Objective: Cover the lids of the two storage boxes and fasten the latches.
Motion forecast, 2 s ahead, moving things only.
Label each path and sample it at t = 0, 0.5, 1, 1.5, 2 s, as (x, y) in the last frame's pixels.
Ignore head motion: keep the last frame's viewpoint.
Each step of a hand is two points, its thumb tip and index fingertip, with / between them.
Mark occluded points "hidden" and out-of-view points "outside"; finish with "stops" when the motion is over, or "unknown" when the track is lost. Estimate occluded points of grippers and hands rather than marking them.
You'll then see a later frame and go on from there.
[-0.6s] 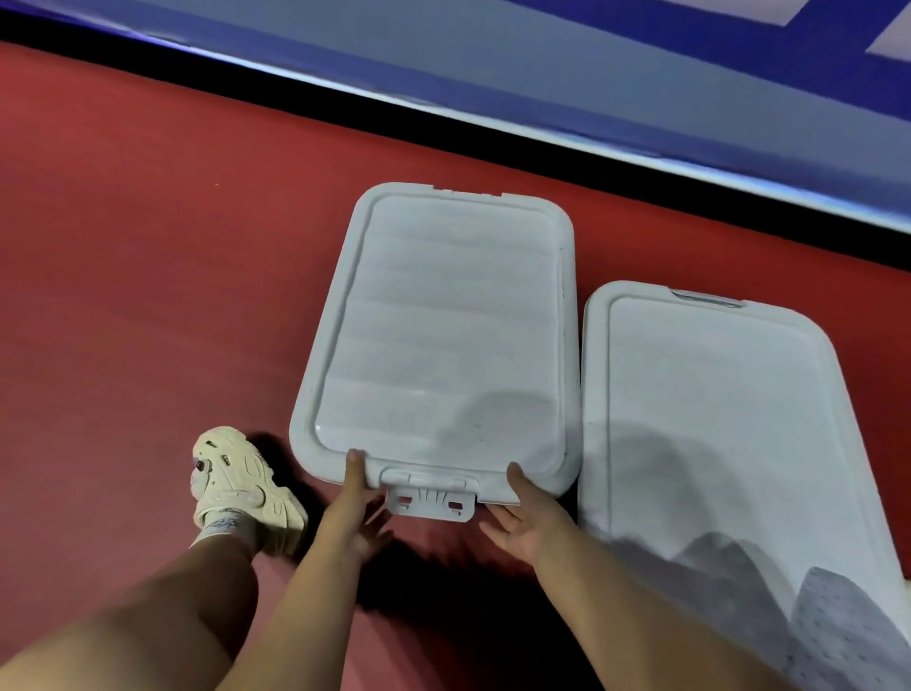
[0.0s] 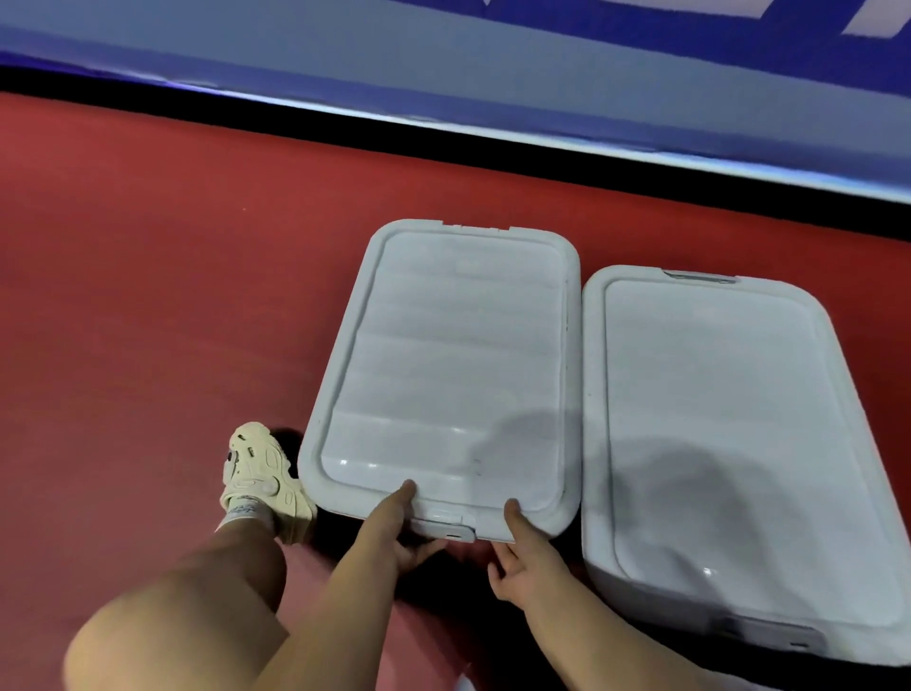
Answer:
white plastic storage box lid: (447, 373) (444, 418) (450, 415) (457, 402) (456, 407)
left hand: (425, 480)/(428, 503) (417, 548)/(417, 552) (412, 447)/(403, 437) (444, 395)/(435, 342) (433, 405)/(435, 343)
right hand: (496, 494)/(496, 511) (489, 553)/(490, 561) (494, 455)/(509, 488) (469, 278)/(504, 243) (477, 269)/(487, 237)

